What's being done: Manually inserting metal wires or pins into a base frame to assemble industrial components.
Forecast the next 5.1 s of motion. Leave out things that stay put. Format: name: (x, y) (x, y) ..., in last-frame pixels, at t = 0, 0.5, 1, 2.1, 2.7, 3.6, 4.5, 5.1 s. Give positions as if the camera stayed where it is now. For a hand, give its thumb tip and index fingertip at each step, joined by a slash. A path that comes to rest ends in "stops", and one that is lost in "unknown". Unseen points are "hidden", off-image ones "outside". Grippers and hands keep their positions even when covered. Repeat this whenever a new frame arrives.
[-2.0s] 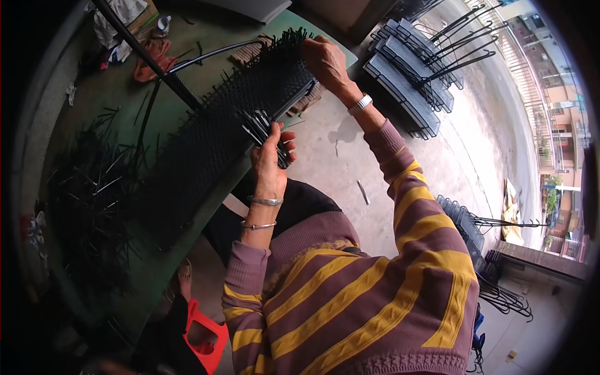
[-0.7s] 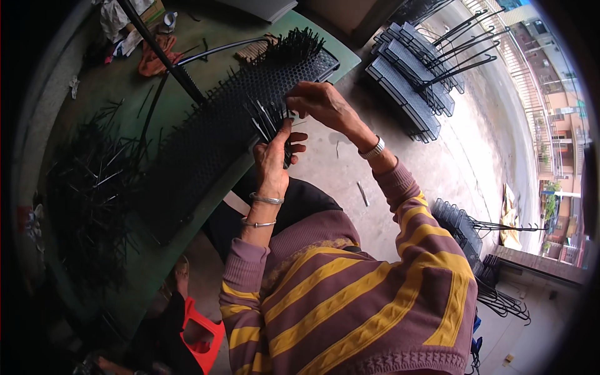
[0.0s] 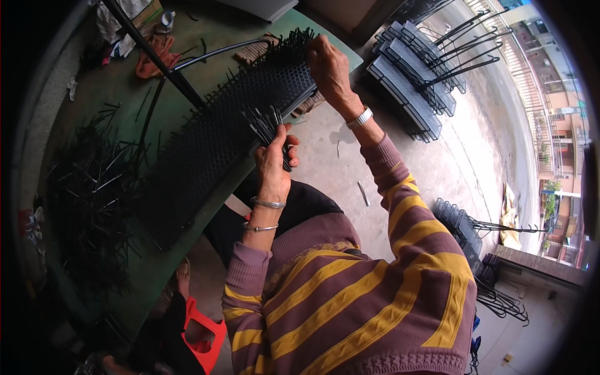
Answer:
black metal pin: hidden hidden hidden hidden hidden (307, 118) (324, 47) (320, 48)
left hand: (282, 123)/(290, 126) (284, 121)/(291, 123) (286, 122)/(292, 129) (282, 124)/(289, 126) (284, 125)/(292, 128) (295, 124)/(298, 128) (283, 124)/(288, 124) (283, 125)/(288, 127)
right hand: (311, 49)/(313, 46) (301, 52)/(302, 50) (298, 57)/(301, 56) (323, 42)/(325, 42) (310, 49)/(309, 46) (316, 95)/(314, 97) (333, 48)/(336, 38) (329, 36)/(328, 38)

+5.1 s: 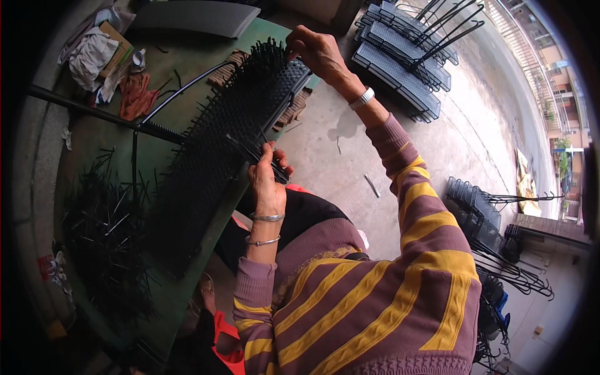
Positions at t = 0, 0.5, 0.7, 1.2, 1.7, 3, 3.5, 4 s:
black metal pin: hidden hidden hidden hidden (276, 124) (285, 63) stops
left hand: (266, 142)/(273, 142) (267, 138)/(276, 139) (268, 140)/(279, 140) (270, 135)/(282, 135) (283, 135)/(289, 136) (265, 139)/(274, 138) (267, 138)/(276, 136) (275, 139)/(284, 137)
right hand: (292, 41)/(293, 43) (289, 43)/(292, 46) (288, 50)/(291, 51) (290, 61)/(285, 50) (277, 115)/(281, 120) (293, 47)/(292, 46) stops

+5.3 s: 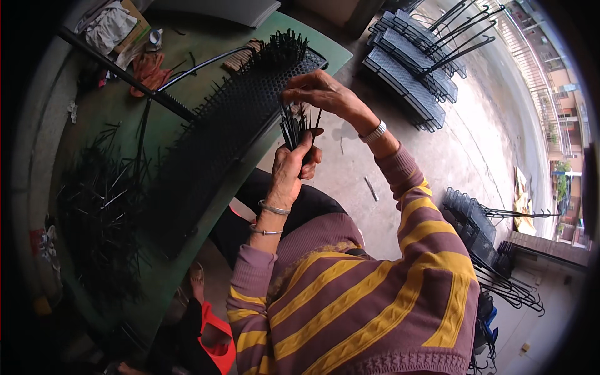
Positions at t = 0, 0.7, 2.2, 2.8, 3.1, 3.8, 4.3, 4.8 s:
bundle of black metal pins: (297, 131) (292, 131) (267, 134) (276, 124) (274, 124) (272, 130) (272, 133) (267, 128)
black metal pin: (285, 112) (305, 63) hidden hidden hidden hidden hidden hidden
black metal pin: hidden hidden (320, 43) (303, 45) hidden hidden hidden hidden
black metal pin: hidden hidden hidden hidden (292, 105) (317, 70) (315, 47) hidden
left hand: (308, 132)/(320, 133) (306, 130)/(314, 137) (278, 122)/(284, 121) (289, 115)/(294, 116) (289, 115)/(295, 118) (285, 115)/(290, 117) (282, 121)/(287, 120) (282, 120)/(287, 121)
right hand: (288, 92)/(288, 94) (317, 48)/(320, 46) (336, 33)/(336, 33) (307, 40)/(307, 39) (291, 91)/(291, 95) (334, 52)/(333, 53) (326, 36)/(327, 37) (310, 42)/(313, 43)

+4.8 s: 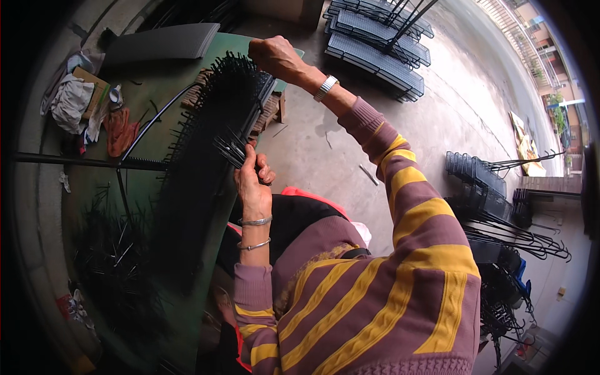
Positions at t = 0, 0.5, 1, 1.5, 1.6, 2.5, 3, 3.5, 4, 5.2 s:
bundle of black metal pins: (236, 155) (242, 147) (256, 144) (242, 154) (246, 157) (244, 160) (241, 157) (247, 156) (244, 158) (246, 162)
black metal pin: hidden hidden (261, 122) (264, 80) (263, 61) (249, 61) hidden hidden hidden hidden
black metal pin: hidden hidden hidden hidden hidden hidden hidden (250, 135) (259, 127) (259, 68)
left hand: (248, 143)/(254, 142) (254, 135)/(262, 137) (271, 138)/(283, 147) (250, 140)/(260, 138) (251, 142)/(262, 139) (248, 146)/(257, 145) (247, 144)/(255, 141) (255, 140)/(264, 139) (251, 140)/(263, 139) (246, 147)/(255, 144)
right hand: (255, 55)/(257, 55) (258, 80)/(265, 79) (259, 106)/(261, 112) (275, 56)/(277, 58) (272, 46)/(272, 45) (253, 58)/(252, 57) (258, 62)/(254, 52) (246, 124)/(251, 127) (258, 98)/(260, 103) (264, 54)/(262, 54)

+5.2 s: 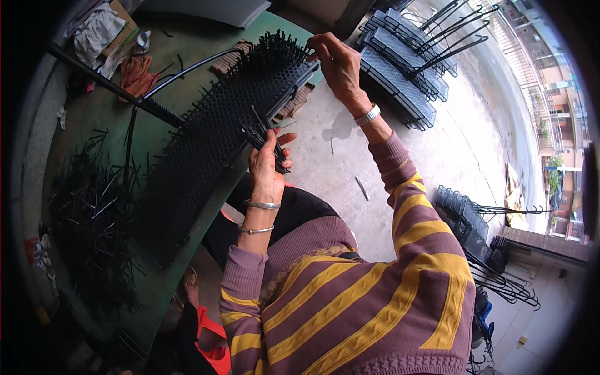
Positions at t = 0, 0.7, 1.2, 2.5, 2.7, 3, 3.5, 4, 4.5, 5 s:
black metal pin: hidden hidden hidden hidden hidden (287, 116) (309, 53) (301, 55) hidden hidden
black metal pin: hidden hidden hidden hidden hidden hidden hidden hidden (288, 122) (314, 54)
right hand: (316, 44)/(313, 44) (319, 42)/(318, 42) (314, 37)/(314, 38) (307, 53)/(303, 46) (289, 78)/(288, 65) (294, 92)/(294, 90) (317, 41)/(323, 40) (308, 49)/(307, 51) (290, 101)/(291, 106) (325, 40)/(327, 41)

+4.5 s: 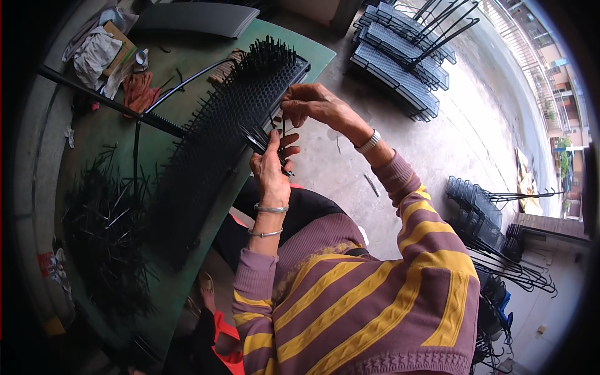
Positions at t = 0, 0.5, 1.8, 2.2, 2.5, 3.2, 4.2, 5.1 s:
black metal pin: (284, 124) (304, 55) (294, 56) hidden hidden hidden hidden hidden
left hand: (274, 129)/(280, 131) (264, 136)/(272, 136) (270, 135)/(279, 134) (277, 133)/(288, 135) (280, 130)/(291, 132) (264, 131)/(273, 132) (279, 128)/(285, 130) (264, 133)/(272, 133)
right hand: (284, 103)/(287, 109) (313, 41)/(315, 42) (298, 44)/(297, 43) (290, 56)/(287, 50) (291, 60)/(289, 52) (311, 47)/(310, 44) (301, 67)/(291, 55) (318, 46)/(321, 43)

